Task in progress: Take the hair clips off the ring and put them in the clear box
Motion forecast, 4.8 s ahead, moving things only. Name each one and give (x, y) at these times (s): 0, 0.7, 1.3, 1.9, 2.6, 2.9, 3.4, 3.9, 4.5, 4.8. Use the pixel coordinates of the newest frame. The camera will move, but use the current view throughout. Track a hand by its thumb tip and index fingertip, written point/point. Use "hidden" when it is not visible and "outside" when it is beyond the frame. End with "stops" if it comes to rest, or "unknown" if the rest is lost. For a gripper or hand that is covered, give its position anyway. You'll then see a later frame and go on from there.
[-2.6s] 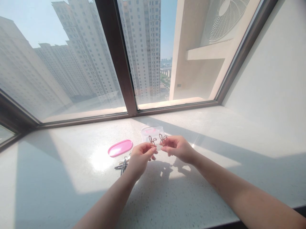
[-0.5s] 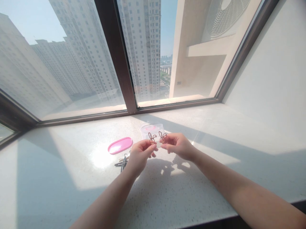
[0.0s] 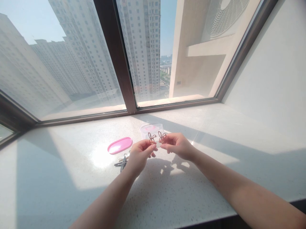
right hand: (161, 147)/(161, 145) (161, 147)/(161, 145) (161, 147)/(160, 144) (161, 147)/(161, 145) (161, 147)/(160, 145) (161, 147)/(160, 145) (161, 147)/(160, 145) (161, 147)/(160, 145) (161, 147)/(159, 145) (160, 148)/(154, 141)

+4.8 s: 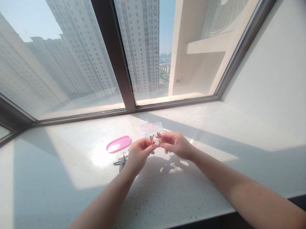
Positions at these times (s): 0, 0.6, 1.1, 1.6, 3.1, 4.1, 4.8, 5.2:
bow-shaped metal hair clip: (152, 139) (153, 141) (155, 143) (160, 149) (162, 148) (166, 135) (160, 141) (160, 143)
bow-shaped metal hair clip: (159, 138) (157, 141) (158, 142) (162, 148) (163, 146) (167, 134) (161, 140) (161, 142)
clear plastic box with pink-handled lid: (151, 131) (151, 131) (151, 131) (151, 131) (152, 132) (156, 137) stops
left hand: (157, 146)/(154, 147) (159, 147)/(157, 149) (162, 152)/(160, 153) (164, 161)/(165, 162) (149, 136)/(144, 124) (150, 145)/(155, 143) (153, 148)/(158, 147) (153, 149)/(157, 148)
right hand: (159, 146)/(153, 140) (160, 150)/(155, 144) (160, 155)/(155, 145) (161, 155)/(161, 156) (161, 140)/(164, 142) (168, 129)/(169, 131) (163, 140)/(164, 141) (163, 141)/(163, 144)

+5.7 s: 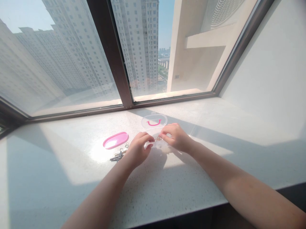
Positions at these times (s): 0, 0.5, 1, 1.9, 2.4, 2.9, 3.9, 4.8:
black snap hair clip: hidden hidden hidden (119, 163) (119, 164) (115, 166) (134, 174) (142, 135)
black snap hair clip: hidden hidden hidden (122, 158) (122, 158) (125, 158) (140, 165) (162, 135)
left hand: (150, 145)/(154, 144) (152, 144)/(155, 142) (153, 144)/(154, 142) (130, 136)/(128, 141) (125, 161)/(115, 161) (121, 161)/(117, 160) (139, 164)/(136, 168) (140, 136)/(139, 136)
right hand: (160, 135)/(163, 140) (161, 133)/(161, 139) (161, 135)/(163, 140) (166, 139)/(163, 139) (147, 176)/(138, 167) (149, 169)/(141, 163) (150, 164)/(138, 154) (163, 140)/(163, 144)

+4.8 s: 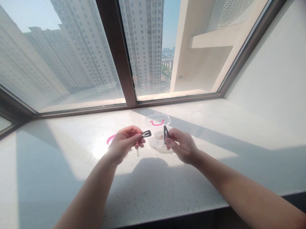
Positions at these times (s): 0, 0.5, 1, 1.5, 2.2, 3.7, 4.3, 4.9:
black snap hair clip: (146, 134) (144, 133) (144, 139) (152, 135) (148, 130) stops
black snap hair clip: (166, 135) (163, 133) (163, 131) (157, 140) (163, 130) (164, 126) stops
left hand: (144, 135)/(142, 135) (147, 136)/(147, 137) (144, 137)/(146, 134) (154, 141)/(152, 134) (152, 137)/(152, 138) (150, 137)/(152, 137) (149, 136)/(150, 134) (148, 137)/(149, 133)
right hand: (167, 140)/(167, 143) (164, 139)/(163, 140) (163, 139)/(161, 138) (155, 149)/(154, 147) (161, 138)/(161, 138) (164, 135)/(162, 133) (164, 136)/(162, 133) (165, 137)/(162, 134)

